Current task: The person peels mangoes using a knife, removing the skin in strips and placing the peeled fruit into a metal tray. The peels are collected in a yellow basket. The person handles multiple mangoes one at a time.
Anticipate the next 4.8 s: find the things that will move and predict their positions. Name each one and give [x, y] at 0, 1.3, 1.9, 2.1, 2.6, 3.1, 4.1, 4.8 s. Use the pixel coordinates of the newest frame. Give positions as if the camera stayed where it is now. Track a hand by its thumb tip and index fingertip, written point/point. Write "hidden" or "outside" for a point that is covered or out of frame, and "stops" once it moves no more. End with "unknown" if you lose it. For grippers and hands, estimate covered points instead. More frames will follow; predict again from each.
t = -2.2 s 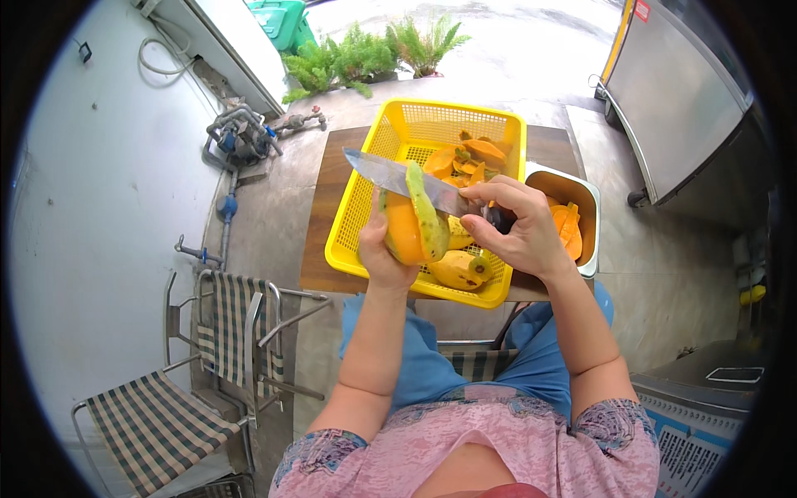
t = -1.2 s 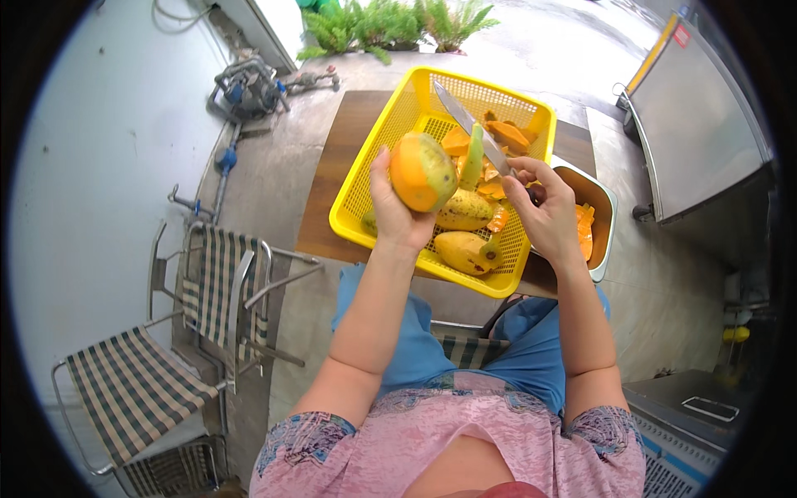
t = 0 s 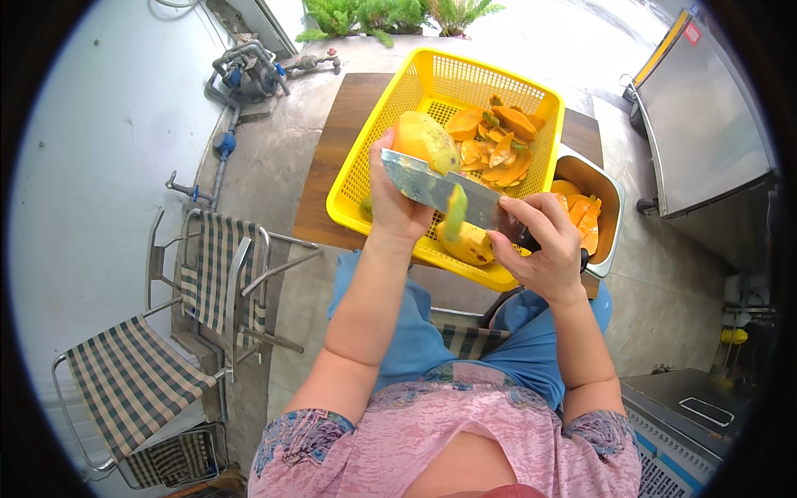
partly peeled mango: [425, 147] [428, 151] [428, 175] [435, 183] [427, 183] [423, 165] [432, 148] [436, 138]
kitchen knife with black handle: [471, 202] [469, 190] [471, 180] [463, 170] [473, 166] [495, 111] [457, 189] [485, 185]
left hand: [383, 133]/[428, 123] [383, 136]/[436, 116] [379, 151]/[439, 120] [384, 153]/[442, 120] [370, 160]/[432, 125] [374, 141]/[438, 121] [387, 128]/[431, 123] [402, 118]/[444, 112]
right hand: [492, 234]/[505, 200] [494, 226]/[507, 195] [501, 220]/[513, 188] [496, 210]/[507, 177] [501, 203]/[513, 173] [517, 162]/[518, 144] [484, 224]/[494, 194] [508, 220]/[520, 189]

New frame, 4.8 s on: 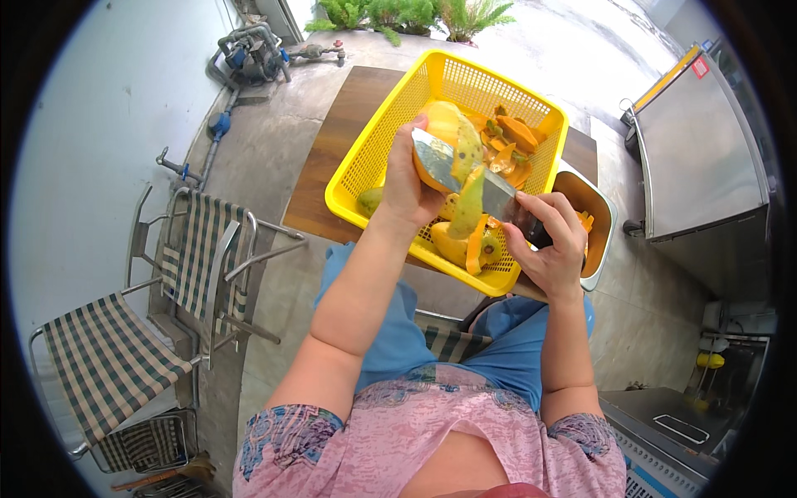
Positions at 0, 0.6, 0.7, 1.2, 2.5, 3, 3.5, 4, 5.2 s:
partly peeled mango: [445, 139] [448, 145] [449, 143] [442, 177] [458, 183] [432, 150] [423, 139] [433, 144] [448, 152]
kitchen knife with black handle: [488, 190] [489, 187] [493, 189] [490, 185] [509, 127] [495, 158] [461, 202] [462, 199] [488, 192]
left hand: [415, 115]/[455, 115] [405, 121]/[461, 117] [401, 123]/[460, 118] [404, 138]/[459, 125] [425, 146]/[464, 139] [403, 118]/[433, 117] [388, 119]/[431, 117] [398, 125]/[438, 122] [394, 131]/[450, 123]
right hand: [507, 227]/[523, 197] [513, 228]/[528, 197] [513, 228]/[529, 196] [516, 225]/[529, 197] [530, 175]/[537, 158] [516, 209]/[534, 183] [478, 235]/[494, 205] [476, 225]/[495, 197] [513, 233]/[526, 199]

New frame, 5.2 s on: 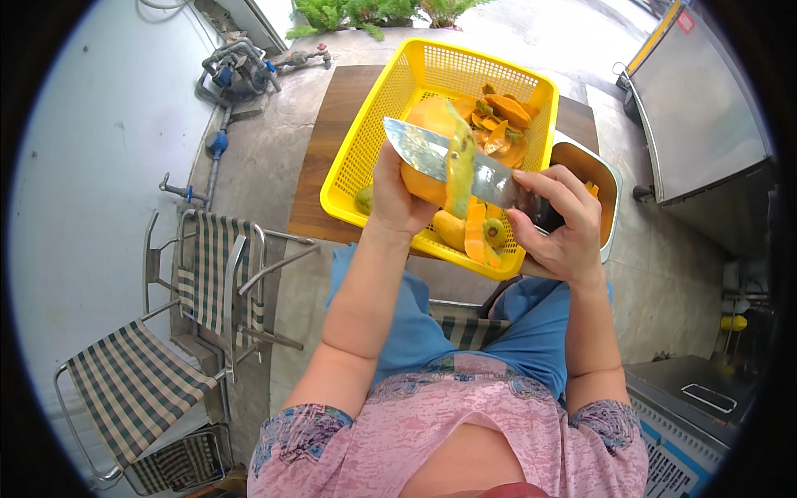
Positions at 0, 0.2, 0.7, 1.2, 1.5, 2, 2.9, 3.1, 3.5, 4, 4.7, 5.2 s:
partly peeled mango: [433, 139] [432, 163] [438, 175] [442, 181] [461, 189] [437, 152] [421, 147] [419, 145] [416, 143] [440, 145] [440, 149] [444, 177]
kitchen knife with black handle: [477, 174] [483, 175] [477, 161] [477, 141] [473, 109] [531, 97] [454, 202] [456, 199] [457, 190] [457, 184] [478, 178] [471, 171]
left hand: [375, 127]/[433, 110] [381, 126]/[440, 112] [408, 141]/[441, 119] [409, 150]/[465, 136] [431, 158]/[492, 154] [406, 127]/[439, 111] [383, 125]/[424, 120] [381, 123]/[424, 118] [378, 123]/[420, 118] [409, 123]/[449, 123] [406, 130]/[445, 120] [406, 134]/[449, 114]
right hand: [509, 213]/[517, 176] [517, 214]/[523, 179] [508, 198]/[514, 167] [509, 177]/[511, 153] [503, 143]/[502, 127] [538, 121]/[551, 95] [486, 234]/[490, 205] [486, 229]/[492, 201] [489, 215]/[494, 186] [491, 215]/[495, 179] [509, 213]/[514, 176] [509, 211]/[514, 176]

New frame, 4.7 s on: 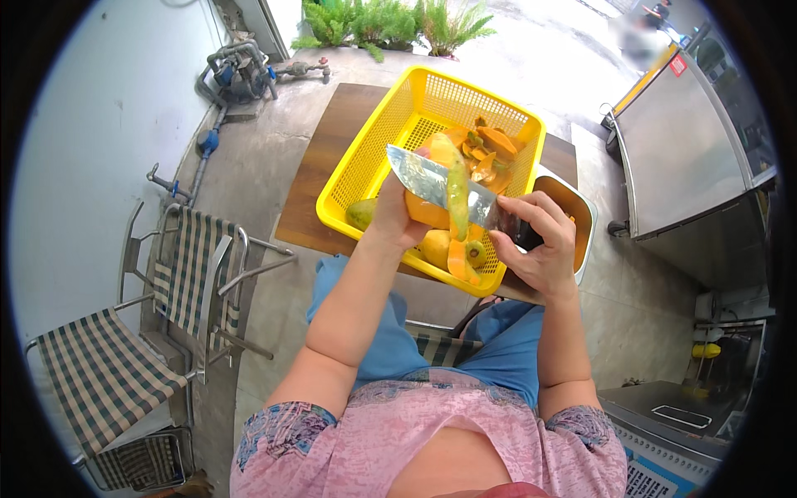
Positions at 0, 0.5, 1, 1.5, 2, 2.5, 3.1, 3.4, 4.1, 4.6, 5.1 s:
partly peeled mango: [436, 172] [438, 197] [440, 203] [449, 216] [433, 186] [416, 175] [415, 170] [421, 171] [431, 169] [426, 169] [436, 182]
kitchen knife with black handle: [470, 200] [464, 193] [477, 192] [463, 167] [500, 112] [505, 121] [440, 222] [432, 217] [434, 203] [458, 206] [447, 198]
left hand: [407, 150]/[442, 145] [410, 153]/[447, 140] [431, 174]/[460, 146] [443, 187]/[480, 157] [414, 153]/[448, 153] [389, 145]/[420, 144] [384, 142]/[436, 142] [390, 142]/[444, 146] [400, 144]/[449, 144] [387, 143]/[437, 131] [380, 152]/[446, 132]
right hand: [494, 234]/[502, 202] [495, 233]/[502, 202] [503, 228]/[509, 201] [490, 206]/[491, 182] [516, 150]/[512, 121] [521, 165]/[528, 140] [470, 246]/[473, 220] [464, 239]/[466, 213] [472, 231]/[476, 202] [486, 236]/[492, 206] [481, 234]/[486, 204]

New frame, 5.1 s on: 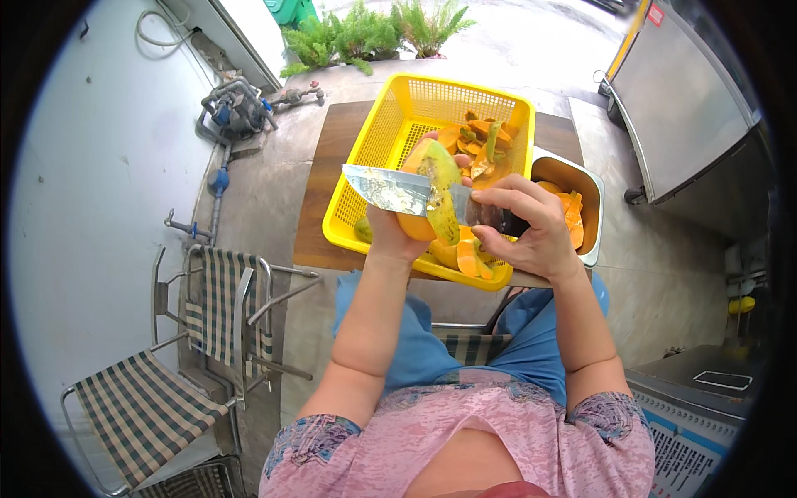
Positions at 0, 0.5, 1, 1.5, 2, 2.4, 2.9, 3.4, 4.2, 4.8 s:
partly peeled mango: [428, 187] [436, 200] [436, 211] [441, 213] [432, 196] [426, 181] [417, 172] [412, 170] [425, 173] [433, 189]
kitchen knife with black handle: [441, 200] [453, 194] [453, 184] [453, 167] [477, 173] [485, 107] [492, 93] [433, 214] [449, 196] [456, 180]
left hand: [368, 168]/[431, 136] [389, 185]/[443, 139] [411, 188]/[449, 139] [417, 188]/[467, 145] [399, 167]/[443, 151] [392, 155]/[434, 142] [386, 155]/[413, 140] [373, 156]/[410, 143] [387, 158]/[419, 146] [393, 157]/[432, 145]
right hand: [481, 230]/[479, 199] [488, 227]/[490, 198] [490, 219]/[492, 193] [490, 201]/[476, 162] [510, 207]/[499, 160] [510, 145]/[499, 111] [520, 130]/[517, 102] [473, 243]/[467, 215] [485, 227]/[479, 199] [493, 215]/[489, 188]

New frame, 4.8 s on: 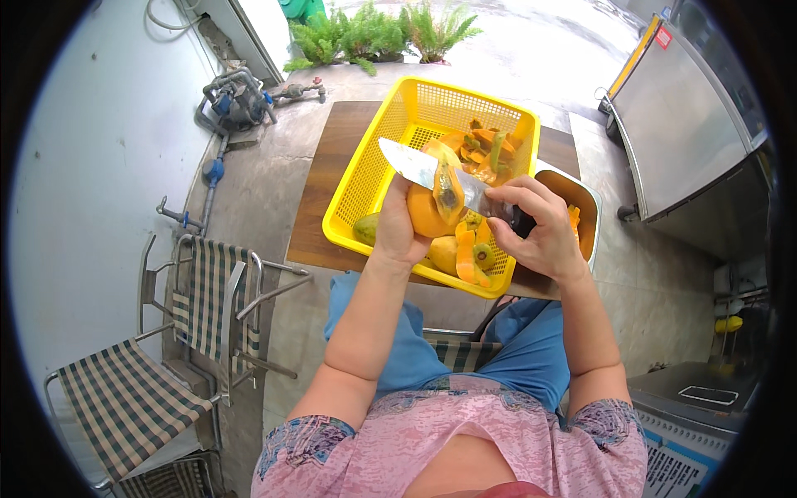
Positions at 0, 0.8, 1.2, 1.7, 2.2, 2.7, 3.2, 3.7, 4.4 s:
partly peeled mango: [436, 194] [426, 185] [418, 186] [406, 187] [394, 185] [398, 176] [405, 174] [412, 166] [399, 169]
kitchen knife with black handle: [461, 187] [505, 101] [453, 121] [90, 248] [190, 310] [417, 236] [450, 223] [442, 214] [437, 221]
left hand: [398, 160]/[437, 151] [395, 160]/[430, 154] [387, 162]/[418, 155] [374, 164]/[406, 156] [364, 165]/[396, 154] [352, 162]/[394, 145] [370, 160]/[411, 147] [373, 162]/[416, 143] [357, 158]/[399, 145]
right hand: [495, 223]/[494, 196] [524, 131]/[505, 110] [489, 161]/[493, 102] [305, 390]/[237, 312] [312, 412]/[241, 359] [461, 291]/[455, 240] [481, 255]/[475, 225] [473, 247]/[471, 217] [469, 255]/[469, 226]

